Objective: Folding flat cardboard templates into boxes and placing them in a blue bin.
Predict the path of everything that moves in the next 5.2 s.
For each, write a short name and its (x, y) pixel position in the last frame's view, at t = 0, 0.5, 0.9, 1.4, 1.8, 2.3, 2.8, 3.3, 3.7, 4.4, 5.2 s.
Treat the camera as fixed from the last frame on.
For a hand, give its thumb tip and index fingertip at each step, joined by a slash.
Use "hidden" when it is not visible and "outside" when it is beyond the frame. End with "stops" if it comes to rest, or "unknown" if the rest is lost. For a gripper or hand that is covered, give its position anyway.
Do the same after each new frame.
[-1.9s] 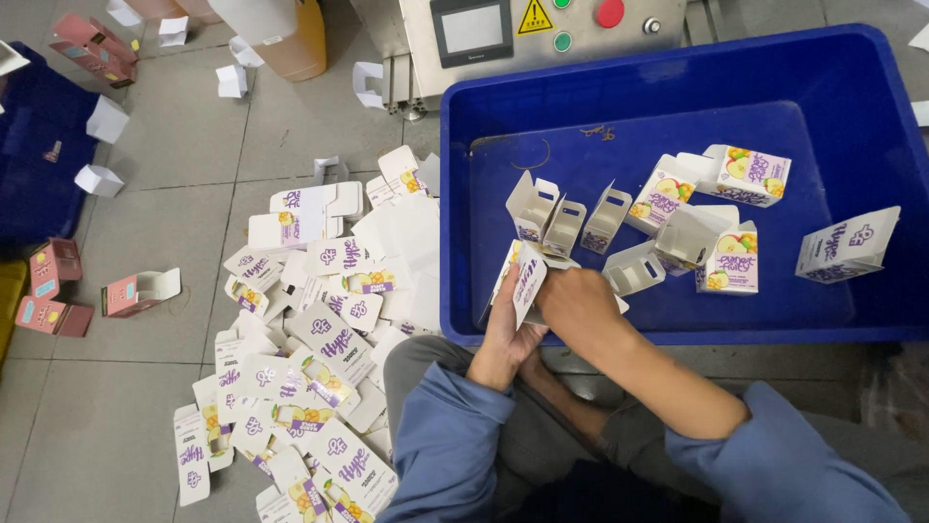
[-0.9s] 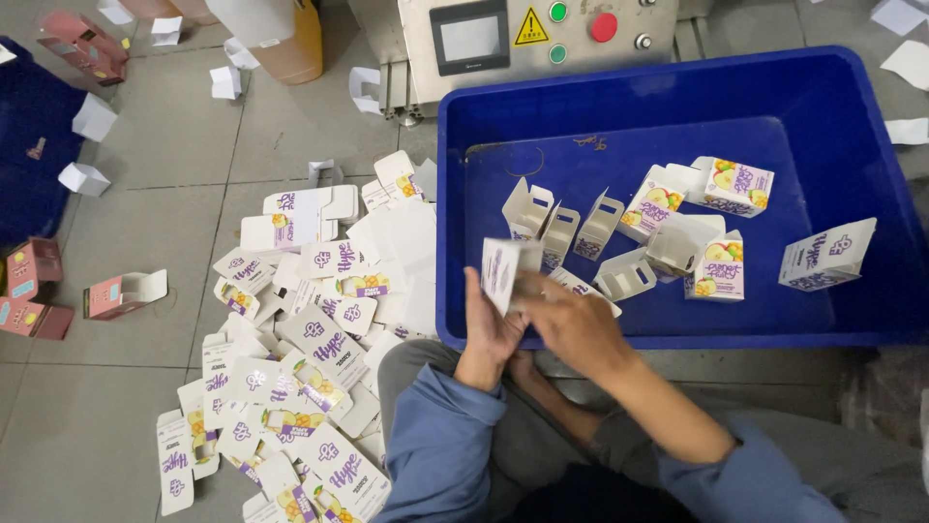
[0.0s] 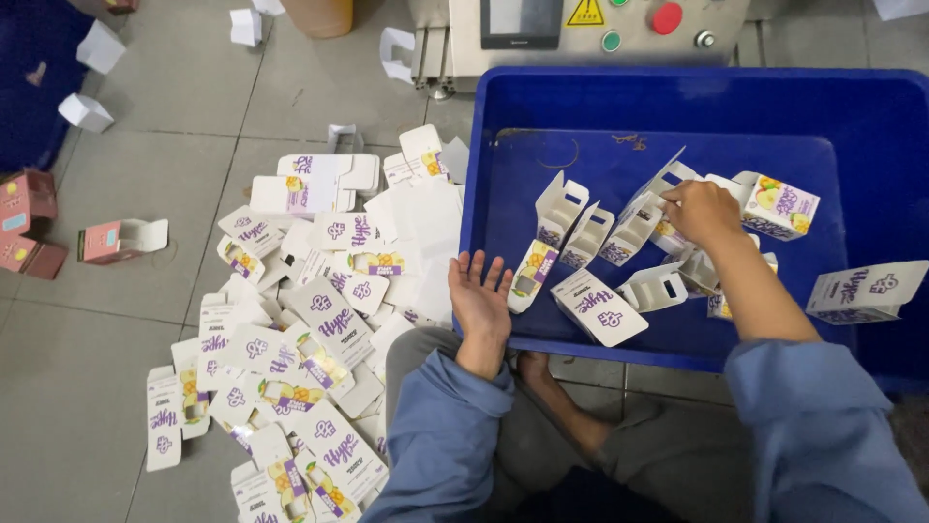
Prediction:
small open fruit-print carton: (533, 273) (530, 272) (515, 260) (504, 268) (519, 254) (530, 269) stops
white and purple Hype carton template: (330, 324) (330, 324) (330, 324) (330, 324) (330, 324) (325, 329) (320, 333) (492, 270) (475, 294) (505, 302) (536, 331)
left hand: (449, 259)/(465, 258) (412, 265)/(425, 257) (441, 254)/(425, 246) (507, 276)/(447, 223) (524, 279)/(458, 219) (349, 309)/(283, 298) (320, 341)/(300, 344) (492, 289)/(467, 274) (507, 311)/(465, 244) (497, 304)/(501, 293) (533, 304)/(540, 293)
right hand: (671, 207)/(666, 200) (543, 314)/(506, 282) (521, 284)/(528, 246) (513, 289)/(519, 257) (520, 277)/(535, 253) (552, 259)/(568, 230) (556, 259)/(573, 231) (451, 369)/(538, 254) (471, 380)/(494, 285) (552, 323)/(525, 304) (557, 340)/(542, 325)

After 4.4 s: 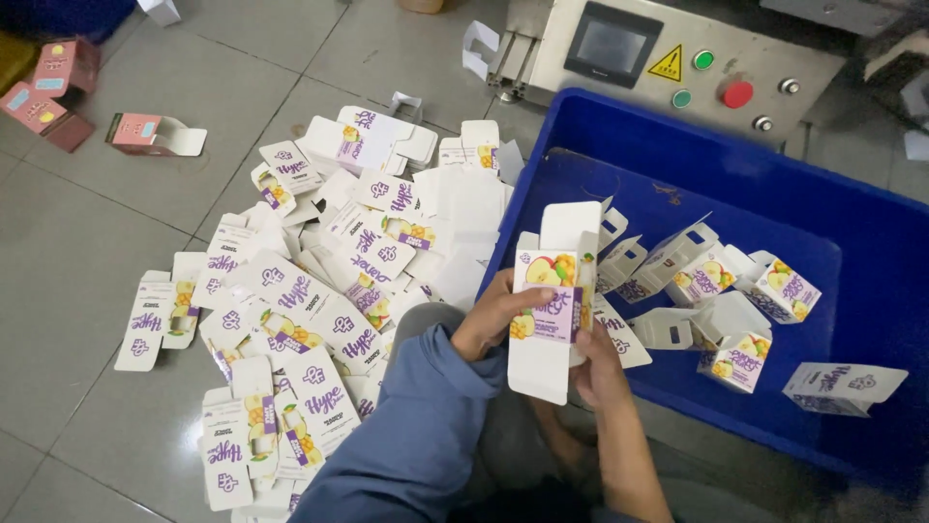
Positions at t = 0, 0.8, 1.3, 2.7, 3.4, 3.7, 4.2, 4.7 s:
white and purple Hype carton template: (552, 301) (577, 335) (641, 295) (603, 361) (616, 362) (626, 359) stops
left hand: (554, 298)/(553, 291) (581, 309)/(582, 303) (603, 333)/(596, 287) (609, 335)/(609, 328) (643, 396)/(614, 298) (632, 396)/(629, 301) (627, 398)/(617, 294) (629, 400)/(612, 293)
right hand: (586, 334)/(559, 311) (591, 349)/(590, 330) (639, 332)/(641, 320) (631, 351)/(629, 357) (635, 353)/(641, 334) (647, 347)/(648, 331) (649, 350)/(643, 332) (639, 356)/(644, 331)

